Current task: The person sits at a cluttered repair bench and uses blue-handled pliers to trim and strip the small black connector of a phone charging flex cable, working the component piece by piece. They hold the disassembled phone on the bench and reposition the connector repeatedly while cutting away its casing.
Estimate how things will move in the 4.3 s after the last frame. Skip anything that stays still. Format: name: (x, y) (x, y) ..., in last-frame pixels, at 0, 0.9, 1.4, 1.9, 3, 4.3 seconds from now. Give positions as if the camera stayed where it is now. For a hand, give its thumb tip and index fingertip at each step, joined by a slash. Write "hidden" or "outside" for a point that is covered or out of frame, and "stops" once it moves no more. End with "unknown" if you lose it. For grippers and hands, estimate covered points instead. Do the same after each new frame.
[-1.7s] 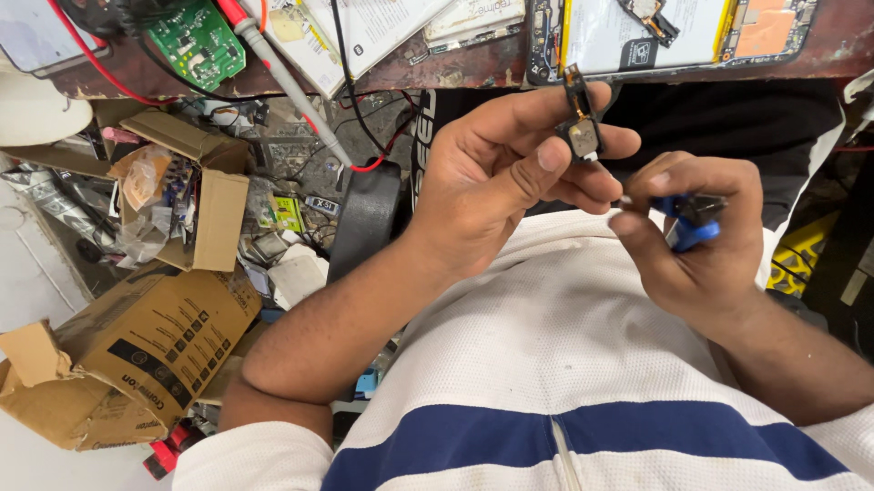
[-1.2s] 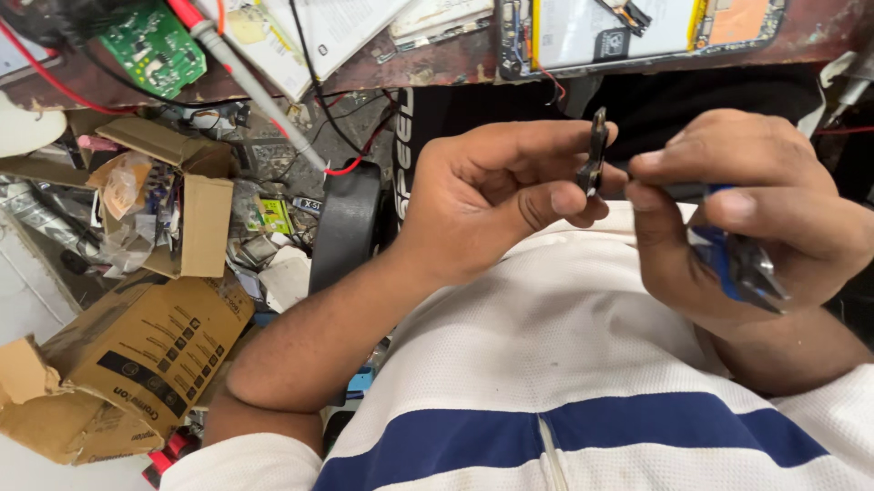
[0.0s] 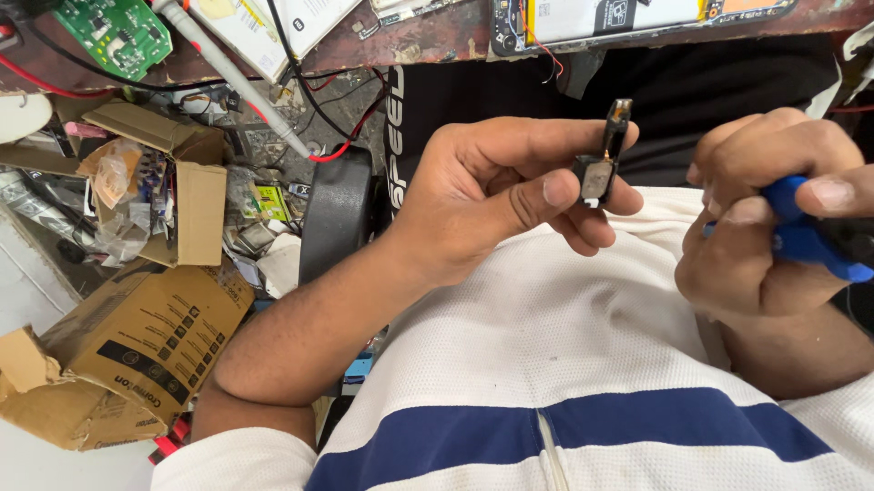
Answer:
blue-handled cutting pliers: (817, 235) (797, 213) (778, 177) (776, 162) (772, 213) (717, 192)
small black phone component with flex cable: (604, 164) (617, 164) (626, 169) (634, 181) (635, 151) (609, 174)
left hand: (560, 181)/(604, 140) (575, 183)/(618, 147) (584, 173)/(624, 161) (594, 164)/(637, 164) (592, 139)/(587, 120) (545, 142)/(518, 153)
right hand: (750, 200)/(805, 183) (698, 196)/(780, 143) (694, 198)/(767, 123) (682, 184)/(757, 134) (667, 192)/(770, 156) (653, 168)/(751, 141)

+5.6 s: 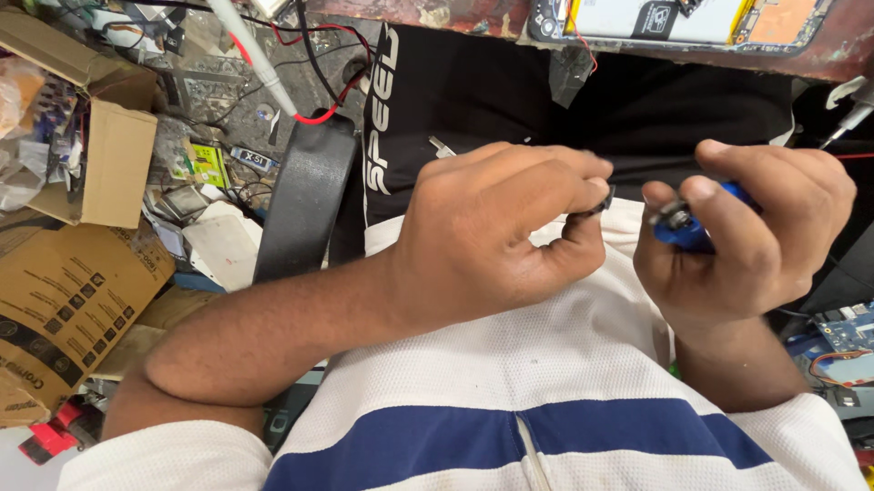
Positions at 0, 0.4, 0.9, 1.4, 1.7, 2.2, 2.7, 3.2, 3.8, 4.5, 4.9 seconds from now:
blue-handled cutting pliers: (690, 221) (659, 220) (656, 222) (668, 238) (695, 226) (630, 220) (626, 222) (619, 232) (624, 232) (619, 239) (610, 242)
small black phone component with flex cable: (599, 203) (620, 214) (623, 219) (620, 203) (625, 199) (618, 181) (621, 187) (611, 204) (611, 216) (602, 229) (591, 232)
left hand: (594, 204)/(598, 185) (617, 231)/(602, 209) (609, 224)/(612, 211) (613, 230)/(610, 197) (615, 230)/(609, 190) (597, 192)/(624, 159) (602, 193)/(624, 168) (603, 197)/(619, 187) (599, 211)/(630, 183) (592, 224)/(614, 165) (576, 227)/(616, 162)
right hand: (646, 177)/(697, 178) (629, 189)/(668, 186) (637, 183)/(661, 183) (617, 229)/(665, 201) (629, 221)/(689, 181) (602, 244)/(596, 187) (589, 242)/(592, 181) (569, 250)/(590, 192) (570, 236)/(600, 176) (575, 254)/(585, 199) (562, 255)/(570, 199)

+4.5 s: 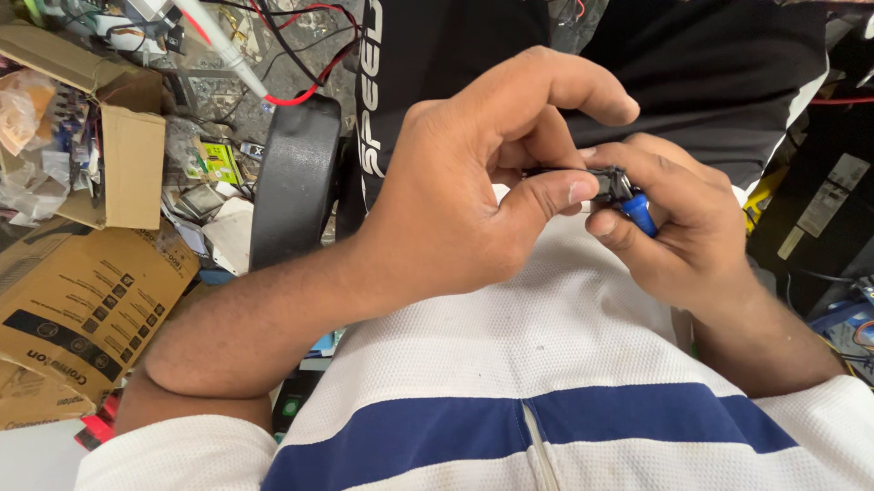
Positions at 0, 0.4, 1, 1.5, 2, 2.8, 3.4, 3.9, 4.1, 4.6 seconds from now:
blue-handled cutting pliers: (630, 200) (619, 204) (632, 171) (626, 228) (715, 255) (759, 254) (732, 269) (717, 249) (657, 223) (632, 235)
small black phone component with flex cable: (601, 185) (589, 191) (581, 240) (559, 228) (569, 238) (633, 264) (631, 254) (632, 226) (618, 203) (613, 211)
left hand: (590, 182)/(610, 108) (573, 187)/(612, 104) (560, 231)/(650, 183) (574, 243)/(622, 200) (565, 252)/(621, 201) (578, 294)/(632, 287) (621, 275)/(623, 210) (620, 270)/(626, 221) (602, 229)/(601, 202) (604, 230)/(595, 201)
right hand: (580, 220)/(589, 158) (566, 223)/(571, 160) (643, 200)/(614, 223) (600, 207)/(600, 120) (619, 262)/(674, 217) (661, 276)/(742, 212) (618, 287)/(690, 235) (610, 262)/(674, 220) (610, 222)/(644, 168) (587, 215)/(614, 165)

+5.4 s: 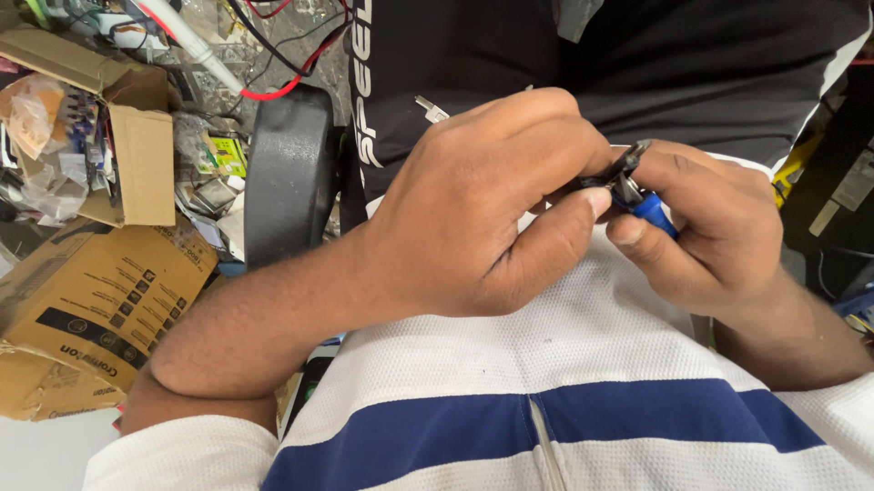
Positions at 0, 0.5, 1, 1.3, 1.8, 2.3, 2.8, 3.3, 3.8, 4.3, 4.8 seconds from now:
blue-handled cutting pliers: (642, 203) (630, 195) (617, 202) (755, 158) (754, 167) (755, 174) (679, 238) (773, 196) (644, 186) (735, 139) (754, 171)
small black phone component with flex cable: (610, 172) (613, 158) (582, 178) (567, 152) (606, 186) (611, 185) (616, 166) (610, 155) (577, 164) (606, 168) (623, 158)
left hand: (590, 205)/(586, 182) (599, 195)/(558, 191) (572, 194)/(527, 199) (552, 184)/(504, 188) (593, 219)/(572, 217) (596, 215)/(548, 225) (587, 194)/(557, 236) (571, 182)/(530, 227) (549, 154)/(505, 204) (584, 194)/(561, 217) (599, 172)/(587, 163)
right hand: (604, 227)/(602, 171) (586, 207)/(600, 168) (589, 206)/(598, 168) (678, 157)/(718, 122) (641, 212)/(694, 144) (626, 188)/(701, 132) (625, 152)/(668, 164) (650, 199)/(703, 142) (625, 226)/(623, 147) (640, 177)/(692, 99) (650, 159)/(723, 96)

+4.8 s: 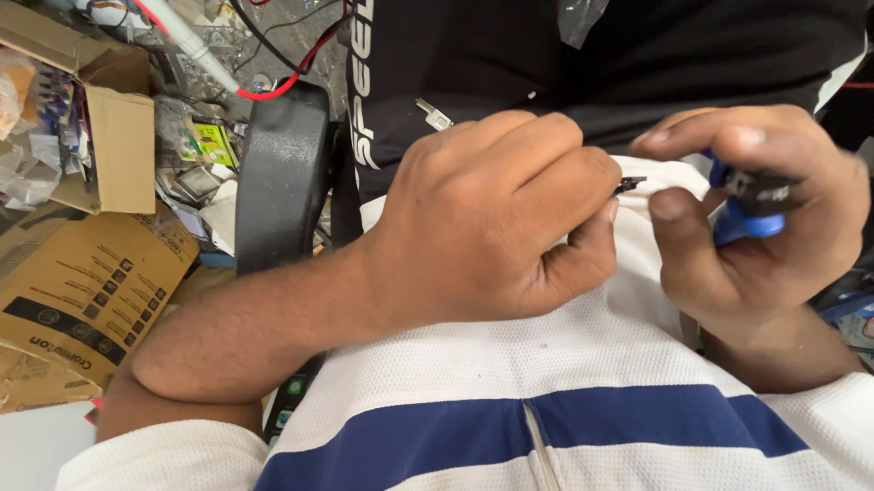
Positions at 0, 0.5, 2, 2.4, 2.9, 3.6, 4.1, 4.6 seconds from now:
blue-handled cutting pliers: (748, 199) (678, 186) (623, 167) (622, 173) (631, 187) (754, 183) (715, 144) (777, 192)
small black phone component with flex cable: (628, 184) (589, 182) (582, 160) (586, 161) (597, 173) (616, 211) (628, 210) (621, 223)
left hand: (603, 195)/(593, 187) (599, 185)/(593, 160) (567, 178)/(564, 168) (567, 180)/(572, 162) (581, 186)/(586, 164) (617, 233)/(607, 195) (584, 216)/(608, 198) (625, 241)/(610, 217)
right hand: (649, 180)/(723, 127) (647, 156)/(663, 117) (683, 150)/(628, 124) (681, 156)/(626, 123) (665, 174)/(636, 138) (657, 207)/(725, 143) (668, 180)/(687, 116) (673, 232)/(760, 144)

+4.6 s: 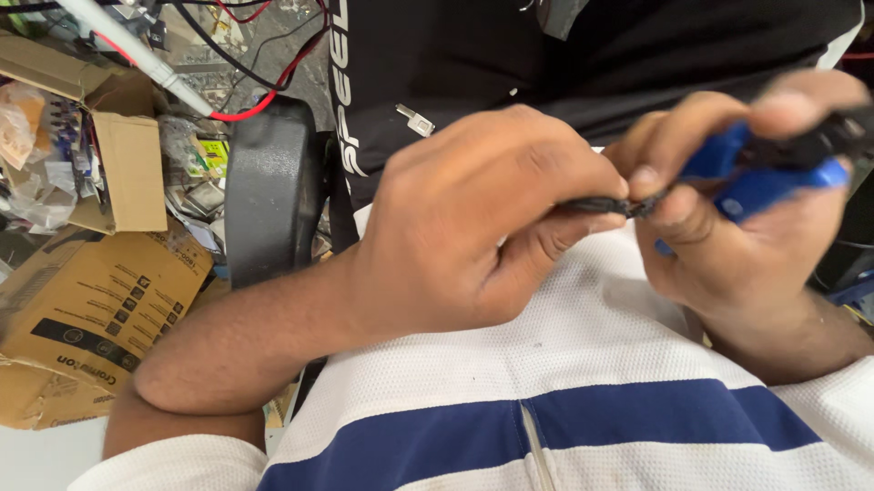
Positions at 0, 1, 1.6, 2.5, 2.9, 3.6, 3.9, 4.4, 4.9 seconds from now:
blue-handled cutting pliers: (778, 161) (784, 267) (766, 279) (722, 178) (744, 200) (700, 215) (729, 161) (679, 171) (737, 162)
small black phone component with flex cable: (610, 206) (641, 243) (632, 195) (615, 152) (611, 170) (531, 178) (605, 155) (578, 181) (573, 189)
left hand: (613, 223)/(594, 199) (608, 264)/(632, 214) (615, 213)/(627, 174) (592, 166)/(609, 144) (614, 206)/(617, 151) (590, 195)/(579, 191) (596, 195)/(608, 159) (593, 226)/(600, 159) (586, 229)/(588, 111)
right hand: (670, 212)/(756, 110) (653, 230)/(759, 194) (644, 212)/(852, 199) (632, 184)/(734, 109) (623, 180)/(767, 118) (640, 137)/(733, 152) (651, 157)/(741, 100) (607, 171)/(670, 128) (649, 162)/(731, 108)

